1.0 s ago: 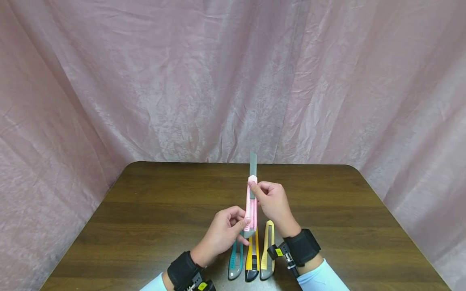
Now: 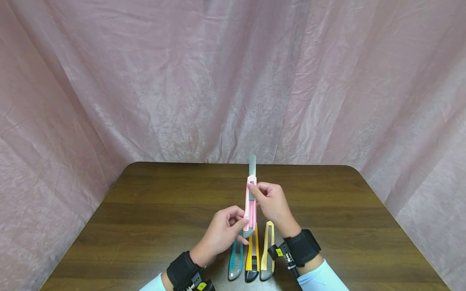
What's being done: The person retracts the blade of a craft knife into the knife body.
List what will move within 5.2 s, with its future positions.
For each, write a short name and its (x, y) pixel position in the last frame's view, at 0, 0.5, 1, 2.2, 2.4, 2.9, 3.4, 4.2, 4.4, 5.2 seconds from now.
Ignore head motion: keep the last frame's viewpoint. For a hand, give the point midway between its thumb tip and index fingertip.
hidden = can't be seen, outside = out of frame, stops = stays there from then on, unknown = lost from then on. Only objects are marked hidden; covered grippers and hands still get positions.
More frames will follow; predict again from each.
right hand: (247, 190) (246, 191) (245, 191) (245, 193) (244, 193) (243, 194) (242, 193) (241, 196) stops

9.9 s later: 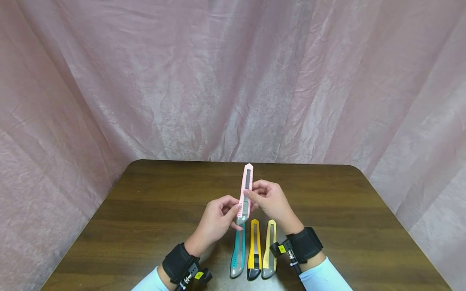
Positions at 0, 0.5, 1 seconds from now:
pink craft knife: (246, 194) (227, 218) (224, 243)
left hand: (241, 206) (228, 233) (225, 259)
right hand: (242, 194) (226, 214) (225, 240)

